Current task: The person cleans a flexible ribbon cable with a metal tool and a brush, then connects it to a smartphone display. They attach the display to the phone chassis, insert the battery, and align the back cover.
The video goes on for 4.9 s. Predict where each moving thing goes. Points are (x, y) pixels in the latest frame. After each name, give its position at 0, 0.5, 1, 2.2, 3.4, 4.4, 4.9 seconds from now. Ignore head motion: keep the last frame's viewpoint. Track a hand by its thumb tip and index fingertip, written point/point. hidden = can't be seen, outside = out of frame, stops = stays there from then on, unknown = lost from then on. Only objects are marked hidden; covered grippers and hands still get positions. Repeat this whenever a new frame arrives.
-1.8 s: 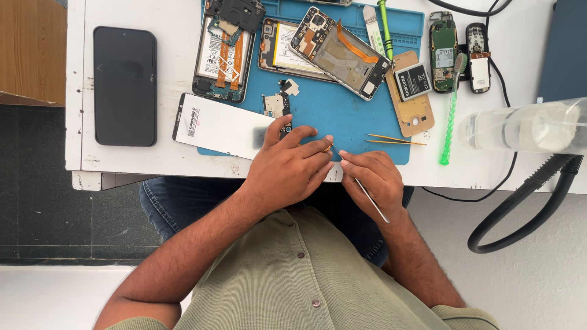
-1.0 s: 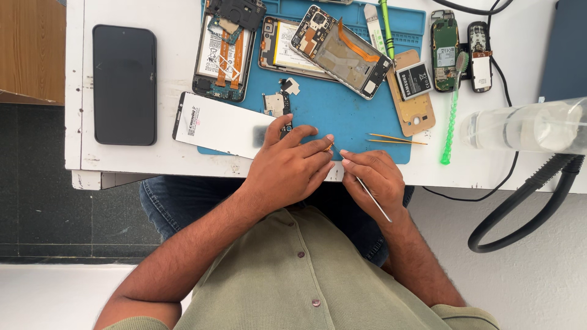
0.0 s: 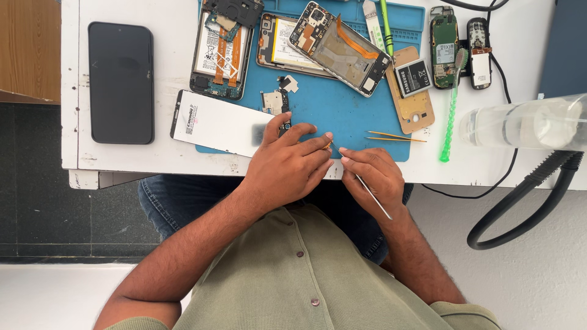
metal scalpel: (368, 190) (368, 189) (368, 190) (366, 189) (366, 190) (387, 181) (388, 183)
left hand: (328, 163)/(325, 153) (328, 163)/(324, 153) (328, 163)/(324, 153) (328, 163)/(323, 153) (329, 162)/(323, 152) (324, 152)/(329, 146) (323, 151)/(328, 149)
right hand: (345, 164)/(344, 161) (345, 164)/(344, 161) (345, 164)/(345, 161) (343, 164)/(343, 160) (343, 164)/(343, 161) (358, 170)/(355, 165) (358, 172)/(354, 166)

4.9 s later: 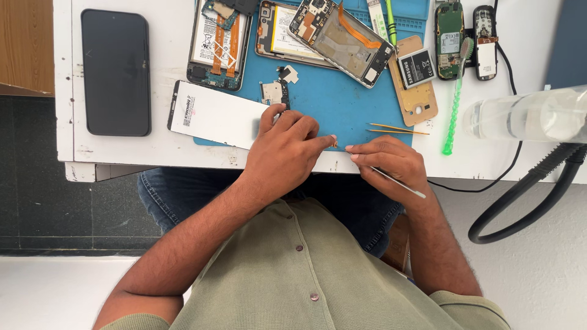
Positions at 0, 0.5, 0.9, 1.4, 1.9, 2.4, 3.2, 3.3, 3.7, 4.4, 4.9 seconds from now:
metal scalpel: (389, 177) (389, 177) (391, 178) (430, 165) (374, 101) stops
green toothbrush: (456, 99) (456, 99) (456, 99) (456, 99) (463, 63) (444, 123) (358, 168) (355, 158) (356, 160) (345, 158) (349, 159)
left hand: (324, 144)/(328, 142) (326, 159)/(328, 145) (326, 162)/(327, 146) (322, 155)/(328, 144) (328, 152)/(330, 127) (329, 152)/(332, 126) (329, 154)/(330, 127) (328, 154)/(328, 128) (323, 152)/(324, 132) stops
right hand: (359, 165)/(355, 160) (358, 164)/(355, 159) (359, 166)/(356, 161) (398, 149)/(389, 158) (432, 93)/(438, 69) (434, 147)/(433, 120) (365, 187)/(356, 159) (364, 182)/(357, 152) (360, 183)/(354, 157) (344, 183)/(344, 156) (347, 175)/(348, 151)

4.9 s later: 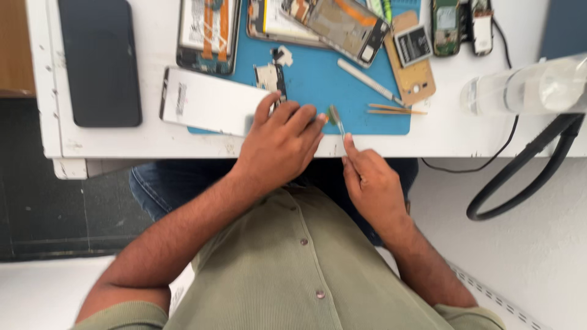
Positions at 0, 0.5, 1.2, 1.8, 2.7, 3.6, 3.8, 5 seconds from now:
green toothbrush: (347, 144) (347, 140) (352, 144) (343, 146) (347, 149) (359, 151) (350, 148) (442, 89)
left hand: (319, 135)/(320, 116) (322, 132)/(322, 114) (321, 129)/(321, 112) (316, 135)/(317, 116) (317, 132)/(318, 113) (320, 132)/(320, 114) (318, 132)/(319, 115) (296, 115)/(325, 90)
right hand: (344, 161)/(345, 136) (344, 154)/(344, 132) (349, 154)/(348, 132) (342, 162)/(338, 140) (344, 163)/(342, 140) (357, 163)/(353, 141) (349, 160)/(345, 138) (386, 142)/(389, 123)

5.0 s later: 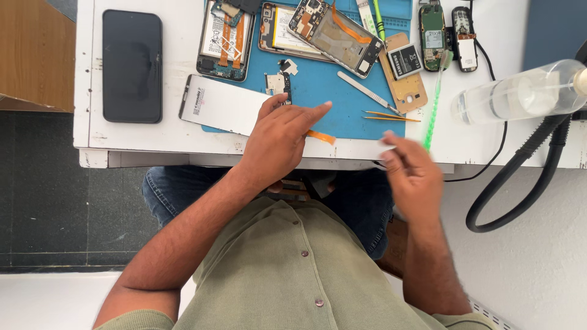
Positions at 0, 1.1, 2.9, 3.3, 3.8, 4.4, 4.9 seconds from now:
smartphone display with ribbon cable: (234, 109) (381, 123) (404, 119) (405, 118) (419, 121) (399, 126) (396, 127)
phone chassis with orange ribbon cable: (336, 34) (336, 34) (309, 20) (281, 53) (274, 85) (259, 71) (262, 74)
left hand: (300, 126)/(327, 102) (354, 234)/(378, 197) outside outside/(294, 5) (257, 23)/(269, 16) (235, 10)/(244, 16) (232, 15)/(248, 17)
right hand: (385, 154)/(387, 136) (420, 133)/(363, 109) (407, 153)/(393, 103) (416, 150)/(396, 101) (402, 151)/(423, 108) (360, 170)/(405, 114) (355, 170)/(398, 113)

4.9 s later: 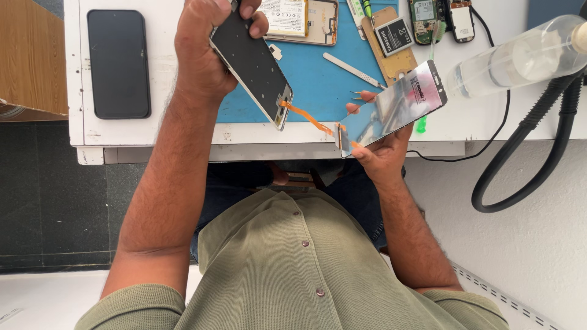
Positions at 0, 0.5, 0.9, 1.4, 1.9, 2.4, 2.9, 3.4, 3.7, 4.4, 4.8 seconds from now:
smartphone display with ribbon cable: (393, 108) (393, 109) (394, 109) (400, 107) (366, 117) (360, 114) (316, 94) (301, 104) (298, 104) (309, 73) (298, 70)
phone chassis with orange ribbon cable: (251, 64) (253, 65) (253, 68) (259, 76) (265, 84) (273, 95) (291, 103) (286, 107) (292, 107) (305, 75) (296, 71)
left hand: (215, 5)/(230, 6) (227, 21)/(241, 17) (225, 29)/(242, 22) (237, 41)/(258, 20) (237, 45)/(264, 23) (253, 56)/(282, 37) (277, 74)/(308, 47) (279, 74)/(308, 33) (275, 60)/(304, 24) (279, 39)/(289, 8) (264, 34)/(272, 3)
right hand: (354, 155)/(396, 93) (353, 156)/(395, 95) (352, 155)/(398, 96) (358, 151)/(407, 95) (328, 169)/(366, 103) (326, 170)/(371, 99) (300, 161)/(334, 86) (293, 166)/(307, 99) (300, 156)/(306, 99) (311, 115)/(313, 69) (316, 122)/(338, 65)

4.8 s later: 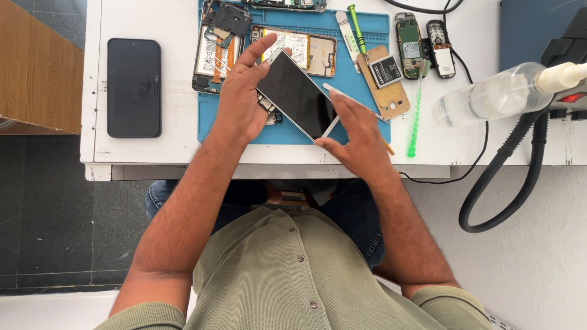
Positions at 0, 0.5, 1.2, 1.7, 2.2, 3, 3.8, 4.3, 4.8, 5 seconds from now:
phone chassis with orange ribbon cable: (295, 97) (295, 97) (301, 94) (304, 96) (300, 92) (323, 81) (316, 89) stops
phone motherboard: hidden hidden hidden hidden hidden (324, 44) (354, 39) (330, 40) (324, 59) (323, 57)
left hand: (266, 63)/(275, 36) (257, 58)/(273, 36) (270, 69)/(275, 36) (274, 70)/(279, 34) (287, 78)/(298, 48) (319, 64)/(310, 13) (317, 82)/(315, 25) (314, 74)/(314, 29) (298, 76)/(312, 26) (295, 75)/(313, 27)
right hand: (312, 144)/(334, 93) (311, 149)/(329, 105) (341, 128)/(341, 108) (339, 125)/(348, 94) (296, 121)/(295, 97) (346, 58)/(341, 53) (369, 52)/(380, 45) (347, 50)/(358, 38) (348, 60)/(353, 44) (345, 59)/(351, 43)

